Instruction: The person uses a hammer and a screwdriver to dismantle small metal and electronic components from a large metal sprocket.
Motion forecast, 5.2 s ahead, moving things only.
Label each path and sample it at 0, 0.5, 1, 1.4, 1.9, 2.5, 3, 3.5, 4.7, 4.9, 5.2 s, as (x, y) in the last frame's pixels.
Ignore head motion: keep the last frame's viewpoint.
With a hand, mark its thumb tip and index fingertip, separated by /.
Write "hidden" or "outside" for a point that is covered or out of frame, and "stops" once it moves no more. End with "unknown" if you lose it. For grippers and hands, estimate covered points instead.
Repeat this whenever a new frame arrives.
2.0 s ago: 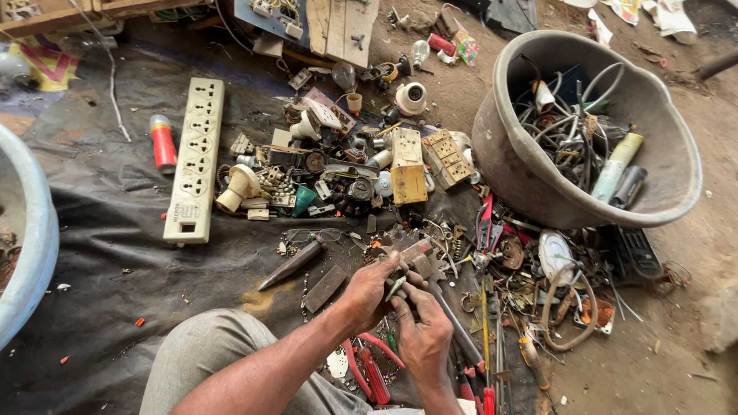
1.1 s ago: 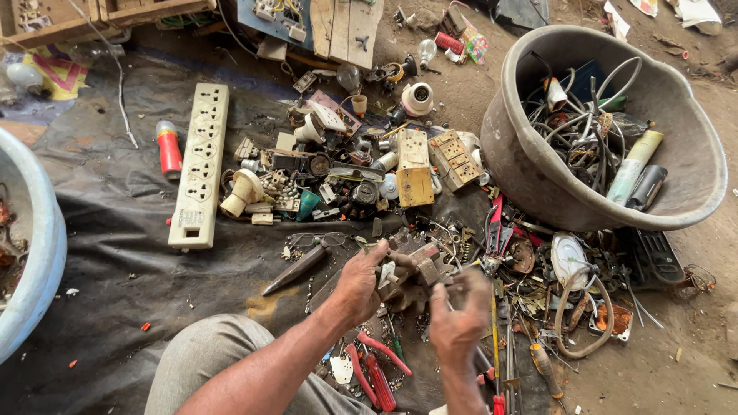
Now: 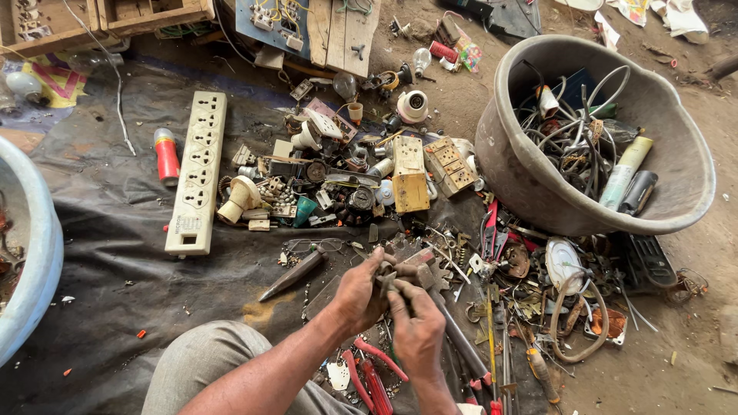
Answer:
metal-handled hammer: (445, 314) (445, 314) (445, 314) (445, 314) (445, 314) (445, 314) (445, 314) (434, 311) (432, 311) (441, 303) (429, 305)
small flat metal component: (387, 282) (463, 252) hidden hidden hidden hidden hidden hidden hidden hidden hidden
small grey switch component: hidden hidden (450, 238) (456, 238) (418, 285) (417, 325) (407, 291) (381, 269) stops
left hand: (373, 250)/(394, 262) (362, 236)/(385, 248) (363, 232)/(386, 247) (362, 233)/(384, 249) (408, 264)/(416, 263) (412, 300)/(426, 310) (399, 282)/(399, 284) (374, 266)/(373, 256) (378, 280)/(386, 266) (373, 281)/(387, 270) (366, 286)/(382, 268)
right hand: (393, 295)/(395, 282) (466, 253)/(464, 245) (454, 246)/(454, 241) (467, 241)/(466, 235) (433, 292)/(427, 283) (402, 339)/(423, 316) (429, 295)/(417, 286) (425, 314)/(442, 304) (419, 316)/(426, 316) (434, 316)/(426, 326) (422, 317)/(418, 325)

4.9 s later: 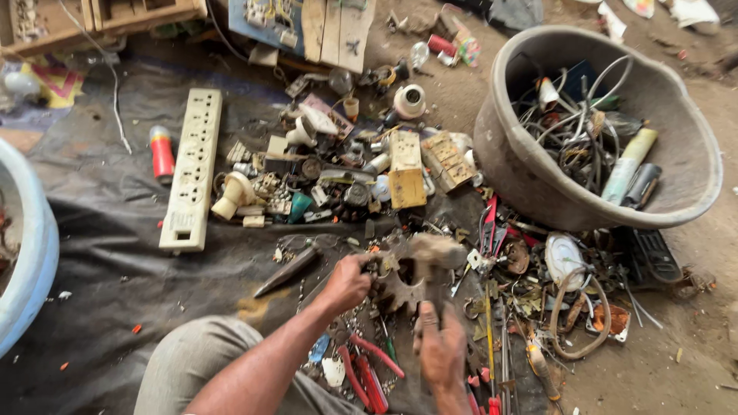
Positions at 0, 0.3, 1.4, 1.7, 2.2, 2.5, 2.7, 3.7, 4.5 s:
metal-handled hammer: (435, 294) (422, 296) (437, 302) (418, 323) stops
small grey switch component: (378, 264) (379, 265) (379, 271) (379, 271) (423, 284) hidden hidden hidden hidden
left hand: (370, 274)/(383, 263) (362, 279)/(378, 261) (362, 255)/(374, 237) (364, 257)/(378, 244) (394, 303)/(420, 296) (381, 271)/(385, 247) (385, 268)/(391, 247) (369, 251)/(374, 243) (392, 256)/(401, 268)
right hand: (428, 307)/(421, 318) (417, 309)/(413, 317) (427, 312)/(437, 310) (407, 337)/(427, 326) (421, 295)/(419, 280) (474, 259)/(467, 252) (469, 235)/(468, 229) (463, 244)/(456, 234) (414, 273)/(419, 262)

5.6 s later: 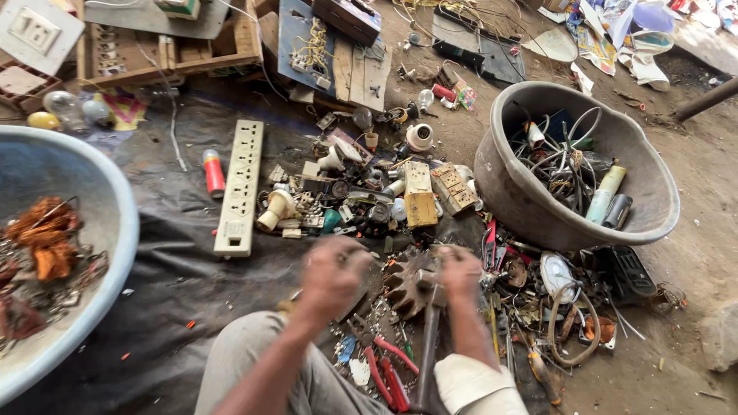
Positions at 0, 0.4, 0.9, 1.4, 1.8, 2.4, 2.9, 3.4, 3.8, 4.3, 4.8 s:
metal-handled hammer: (431, 329) (431, 329) (431, 329) (431, 329) (431, 329) (431, 329) (431, 329) (451, 320) (458, 316) (445, 306) (445, 300)
left hand: (364, 257)/(361, 254) (379, 272)/(375, 271) (381, 276)/(375, 275) (379, 276)/(373, 277) (383, 276)/(375, 276) (383, 277)/(376, 277) (375, 258)/(361, 248) (391, 277)/(380, 261) (376, 292)/(374, 287) (420, 313)/(419, 302) (483, 349)/(474, 334)
right hand: (447, 247)/(444, 249) (466, 258)/(468, 256) (462, 261)/(464, 258) (458, 256)/(462, 254) (466, 258)/(468, 263) (467, 259)/(465, 256) (455, 317)/(467, 312) (443, 334)/(459, 296) (447, 327)/(470, 291) (428, 312)/(461, 294) (422, 295)/(454, 272)

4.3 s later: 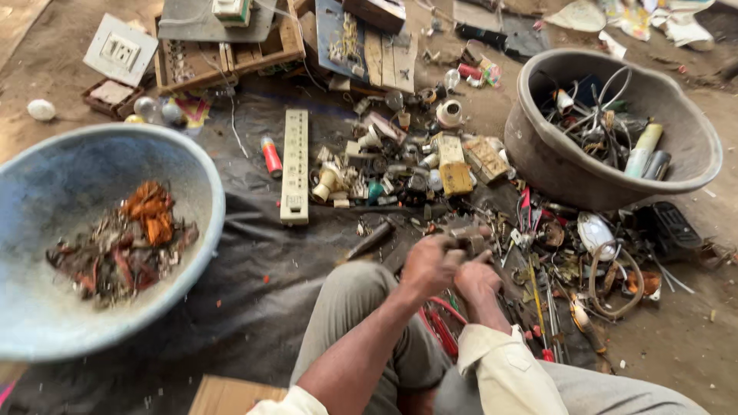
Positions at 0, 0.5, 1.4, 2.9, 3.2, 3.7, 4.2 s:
metal-handled hammer: (480, 263) (483, 260) (471, 289) hidden hidden (482, 248) (482, 248)
dark wristwatch: hidden hidden hidden (457, 225) (463, 245) (452, 238) (455, 245)
left hand: (458, 252)/(456, 246) (515, 261)/(506, 255) (368, 169)/(354, 154) (457, 234)/(453, 207) (456, 262)/(458, 232) (450, 247)/(448, 239) (445, 239)/(451, 240)
right hand: (464, 270)/(495, 253) (458, 256)/(486, 233) (461, 303)/(464, 270) (468, 246)/(463, 236) (456, 255)/(458, 253) (465, 248)/(457, 239) (459, 247)/(461, 241)

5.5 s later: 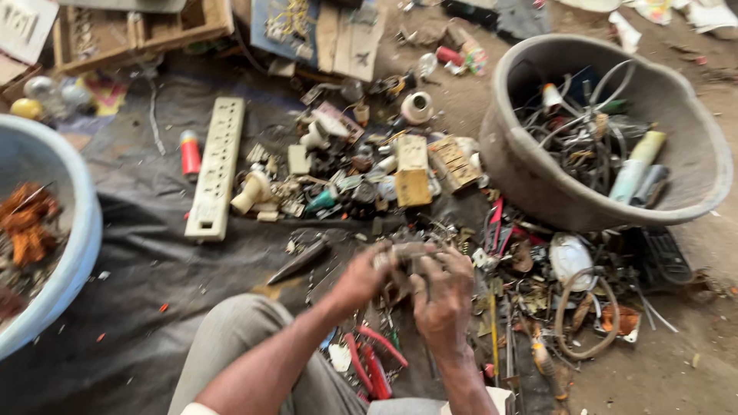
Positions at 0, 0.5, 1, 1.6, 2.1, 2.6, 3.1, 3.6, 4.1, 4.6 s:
red-handled screwdriver: (371, 365) (371, 365) (371, 365) (371, 365) (375, 355) (398, 299) (401, 295) (417, 283) (393, 295) (394, 292)
dark wristwatch: (404, 267) (353, 235) (371, 251) (352, 236) (350, 243) (365, 247) (371, 249) (335, 238) (364, 243) (369, 243)
left hand: (394, 258)/(397, 258) (348, 212)/(362, 226) (365, 227)/(385, 245) (344, 209)/(361, 224) (339, 213)/(363, 226) (357, 219)/(375, 235) (363, 221)/(384, 236) (325, 219)/(340, 226) (357, 217)/(378, 233) (362, 219)/(385, 236)
right hand: (418, 278)/(424, 263) (393, 342)/(404, 341) (402, 307)/(397, 296) (393, 337)/(404, 333) (390, 365)/(403, 366) (400, 314)/(404, 291) (406, 304)/(403, 289) (415, 291)/(422, 273) (403, 308)/(394, 296) (413, 300)/(395, 295)

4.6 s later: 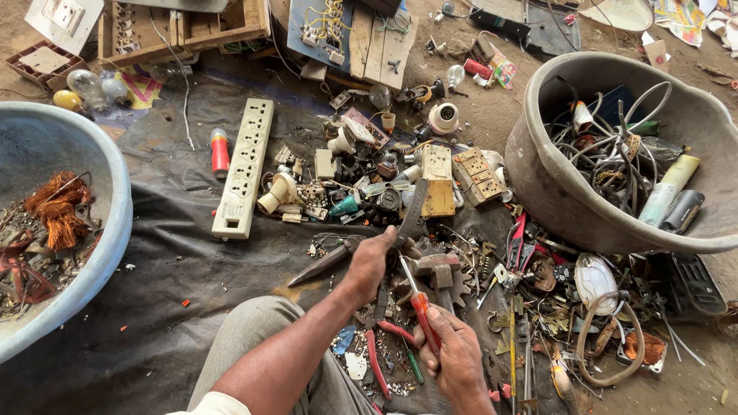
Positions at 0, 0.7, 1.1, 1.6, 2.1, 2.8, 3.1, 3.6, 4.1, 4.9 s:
red-handled screwdriver: (420, 302) (420, 306) (419, 289) (430, 312) (430, 303) (485, 286) (474, 287) (425, 309) stops
dark wristwatch: (393, 250) (396, 257) (402, 266) (386, 253) (403, 272) (436, 301) (409, 284) (394, 259) (402, 265) (386, 259)
left hand: (388, 225)/(409, 244) (400, 240)/(414, 255) (411, 260)/(422, 262) (371, 219)/(404, 235) (394, 237)/(414, 249) (438, 291)/(439, 311) (401, 260)/(425, 275) (386, 242)/(408, 250) (399, 248)/(417, 271) (374, 235)/(384, 239)
right hand: (435, 311)/(417, 305) (440, 308)/(417, 308) (421, 307)/(427, 293) (441, 324)/(428, 316) (412, 312)/(426, 301) (458, 287)/(478, 283) (456, 298)/(466, 289) (424, 322)/(430, 307) (433, 319)/(420, 326) (431, 325)/(433, 313)

